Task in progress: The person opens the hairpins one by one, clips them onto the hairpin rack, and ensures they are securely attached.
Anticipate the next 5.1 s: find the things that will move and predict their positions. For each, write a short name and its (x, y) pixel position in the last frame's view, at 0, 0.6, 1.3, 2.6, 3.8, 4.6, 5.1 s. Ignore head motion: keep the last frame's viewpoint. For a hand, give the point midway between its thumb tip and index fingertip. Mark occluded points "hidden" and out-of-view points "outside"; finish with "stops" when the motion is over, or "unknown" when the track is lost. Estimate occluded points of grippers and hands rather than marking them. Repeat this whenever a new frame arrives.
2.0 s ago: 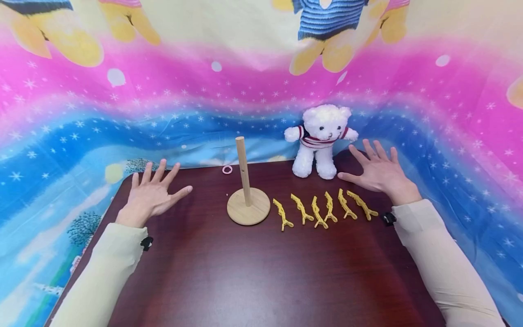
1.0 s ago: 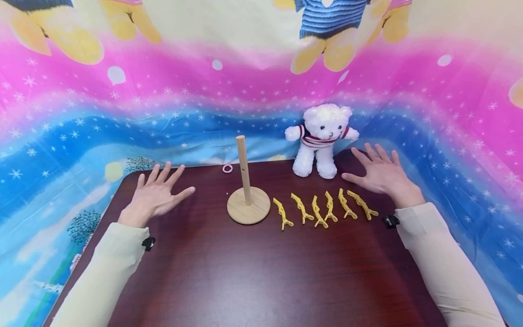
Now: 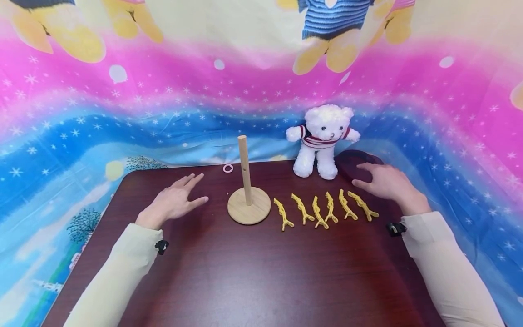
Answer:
yellow hair clip: (361, 204) (361, 204) (361, 204) (362, 204) (355, 193) (327, 189) (306, 188)
left hand: (206, 186) (223, 197) (237, 206) (245, 211) unknown
right hand: (356, 173) (361, 187) (366, 204) (372, 220) (367, 204) (342, 196) (321, 195)

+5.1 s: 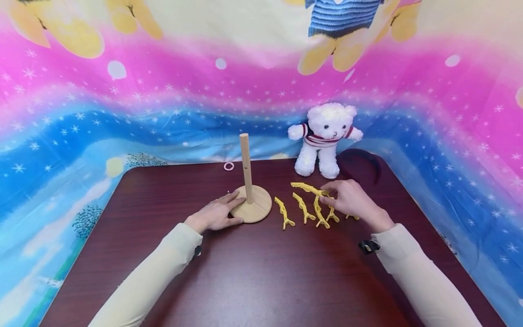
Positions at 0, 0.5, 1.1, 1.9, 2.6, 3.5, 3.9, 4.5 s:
yellow hair clip: (309, 188) (292, 193) (276, 194) (258, 196) (254, 195) stops
right hand: (324, 196) (308, 200) (289, 201) (269, 201) (265, 200) (266, 200) (266, 200) (278, 198)

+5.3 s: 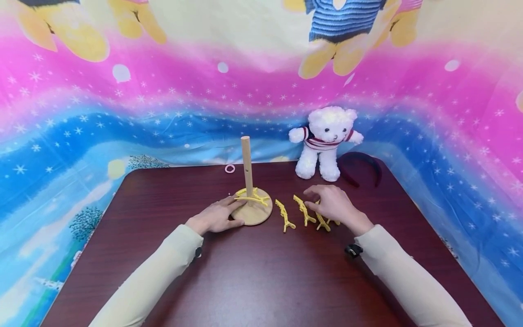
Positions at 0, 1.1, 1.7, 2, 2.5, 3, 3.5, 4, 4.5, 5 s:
yellow hair clip: (347, 207) (347, 207) (347, 207) (345, 205) (345, 205) (345, 202) (337, 197) (319, 193) (298, 193) (284, 193)
right hand: (308, 200) (341, 207) (352, 216) (352, 216) (356, 220) (357, 213) (351, 205) (333, 201) (314, 199) (299, 199)

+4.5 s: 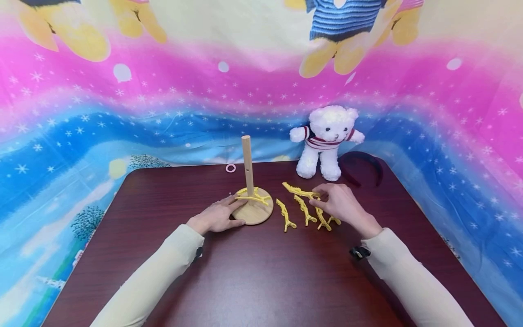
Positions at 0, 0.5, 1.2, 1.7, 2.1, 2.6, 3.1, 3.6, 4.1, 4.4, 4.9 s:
yellow hair clip: (299, 193) (285, 193) (259, 192) (253, 190) stops
right hand: (314, 198) (300, 198) (274, 195) (268, 193) (267, 194) (267, 195) (271, 196) (288, 196) (307, 200) (317, 204) (327, 211)

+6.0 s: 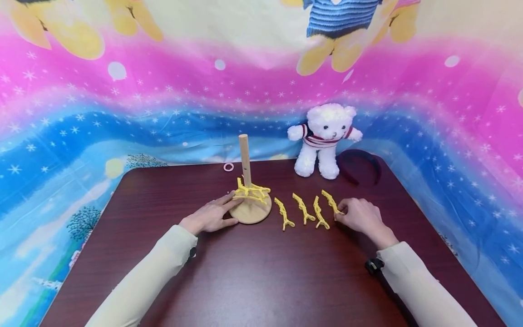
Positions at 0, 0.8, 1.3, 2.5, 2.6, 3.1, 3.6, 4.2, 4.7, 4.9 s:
yellow hair clip: (333, 203) (333, 203) (334, 200) (304, 186) (299, 185) (282, 182) (268, 180) (255, 179) stops
right hand: (340, 214) (343, 218) (344, 212) (316, 197) (313, 196) (295, 191) (280, 189) (266, 186) stops

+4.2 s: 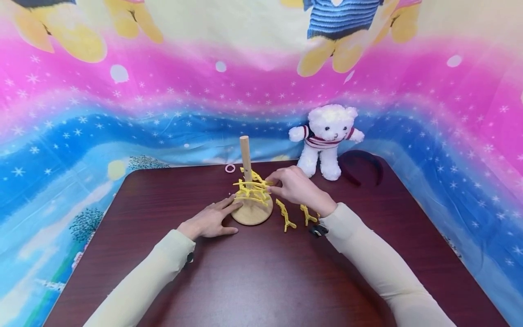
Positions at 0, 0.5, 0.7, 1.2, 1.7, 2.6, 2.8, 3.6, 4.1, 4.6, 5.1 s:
right hand: (268, 188) (266, 185) (266, 184) (267, 185) (274, 187) (309, 202) (312, 207) (325, 223) (331, 224) (335, 227) (337, 221)

